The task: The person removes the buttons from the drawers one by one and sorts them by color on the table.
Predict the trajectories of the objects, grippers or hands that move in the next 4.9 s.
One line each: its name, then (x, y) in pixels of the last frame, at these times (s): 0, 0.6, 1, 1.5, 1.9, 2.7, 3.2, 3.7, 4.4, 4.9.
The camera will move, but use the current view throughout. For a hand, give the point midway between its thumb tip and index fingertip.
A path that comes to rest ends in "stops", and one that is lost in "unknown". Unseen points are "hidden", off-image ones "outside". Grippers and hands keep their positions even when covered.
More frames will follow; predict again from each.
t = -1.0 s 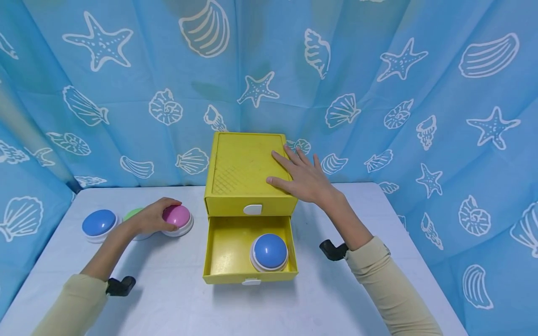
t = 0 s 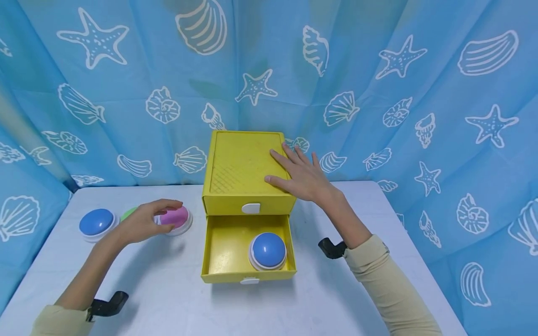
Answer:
blue round button: (268, 251) (268, 251) (268, 251) (269, 251) (269, 251) (253, 242) (197, 240) (141, 254) (85, 258) (82, 258)
left hand: (189, 215) (225, 233) (253, 241) (274, 247) (276, 246) (261, 238) (207, 235) (154, 247) (100, 249) (97, 249)

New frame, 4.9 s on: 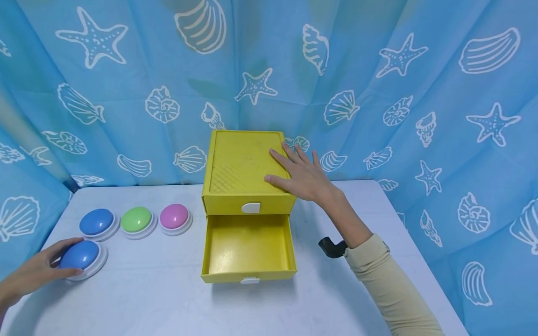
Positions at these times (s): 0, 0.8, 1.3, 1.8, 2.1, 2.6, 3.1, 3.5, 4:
yellow drawer with white handle: (249, 248) (249, 248) (249, 248) (249, 248) (249, 248) (249, 248) (250, 248) (251, 240) (250, 227)
left hand: (97, 249) (97, 245) (128, 245) (163, 259) (192, 275) (239, 290) (251, 283) (252, 264) (252, 236)

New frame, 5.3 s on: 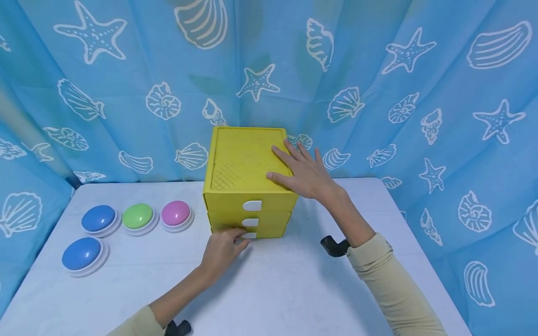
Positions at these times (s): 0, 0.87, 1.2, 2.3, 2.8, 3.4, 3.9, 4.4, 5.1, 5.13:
yellow drawer with white handle: (250, 232) (250, 250) (250, 258) stops
green round button: hidden (231, 252) (231, 252) (232, 265) (233, 265) (231, 262) (200, 256) (148, 256) (129, 255) (129, 255)
left hand: (254, 235) (252, 267) (253, 282) (244, 263) (243, 263) (240, 258) (211, 248) (164, 251) (145, 250) (145, 250)

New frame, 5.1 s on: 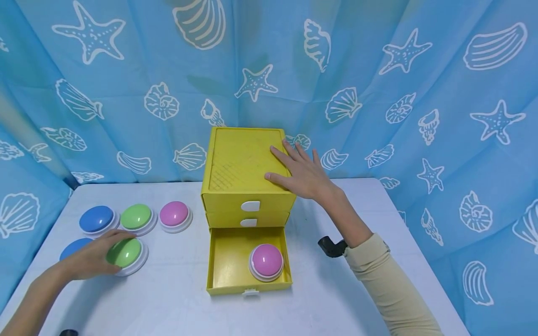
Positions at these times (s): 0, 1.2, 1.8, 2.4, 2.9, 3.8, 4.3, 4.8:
pink round button: (266, 261) (266, 261) (266, 261) (267, 262) (260, 261) (175, 253) (169, 254) (169, 252)
left hand: (143, 250) (204, 245) (251, 252) (273, 255) (265, 256) (184, 248) stops

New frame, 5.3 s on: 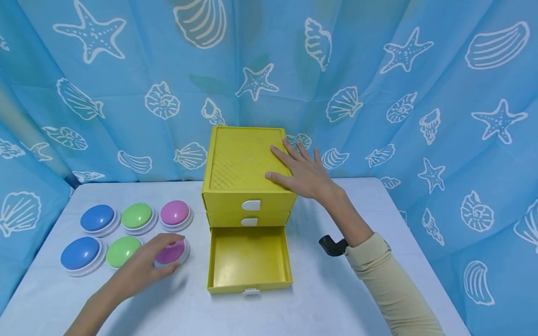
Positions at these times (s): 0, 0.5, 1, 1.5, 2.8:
yellow drawer with white handle: (250, 260) (250, 260) (250, 260) (249, 259) (248, 243)
left hand: (190, 247) (221, 278) (244, 296) (253, 294) (250, 258)

